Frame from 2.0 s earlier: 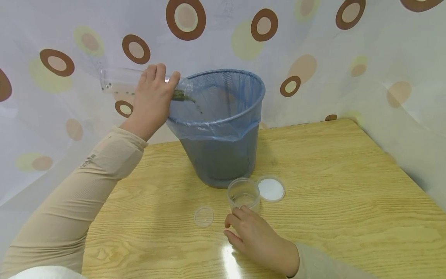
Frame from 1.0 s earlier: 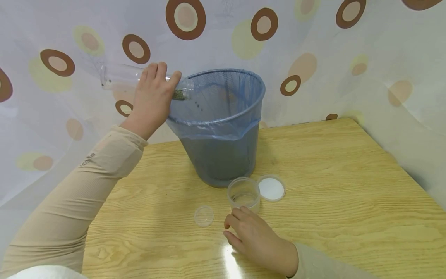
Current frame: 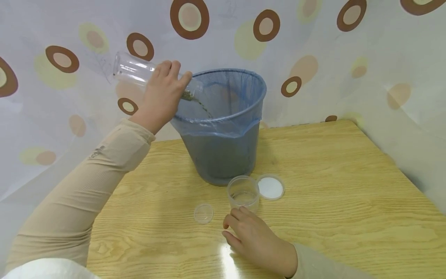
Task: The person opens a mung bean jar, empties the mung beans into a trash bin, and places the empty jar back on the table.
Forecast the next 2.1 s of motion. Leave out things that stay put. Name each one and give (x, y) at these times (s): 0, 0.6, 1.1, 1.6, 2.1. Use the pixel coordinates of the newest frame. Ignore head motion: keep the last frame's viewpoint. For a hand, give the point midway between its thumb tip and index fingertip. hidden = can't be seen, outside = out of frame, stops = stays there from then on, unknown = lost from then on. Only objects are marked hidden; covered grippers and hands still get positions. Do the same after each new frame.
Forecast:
tall clear plastic jar: (157, 80) (162, 79) (166, 76) (171, 74) (178, 72)
left hand: (187, 84) (192, 85) (194, 87) (198, 86) (199, 91)

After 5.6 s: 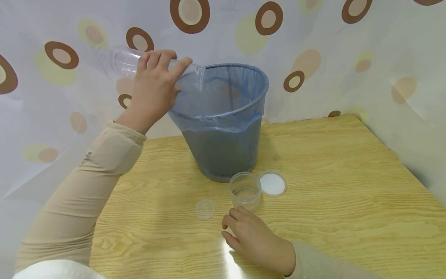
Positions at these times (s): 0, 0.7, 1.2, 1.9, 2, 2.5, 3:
tall clear plastic jar: hidden (146, 74) (145, 77) (139, 98) (140, 102) (144, 125) (155, 151)

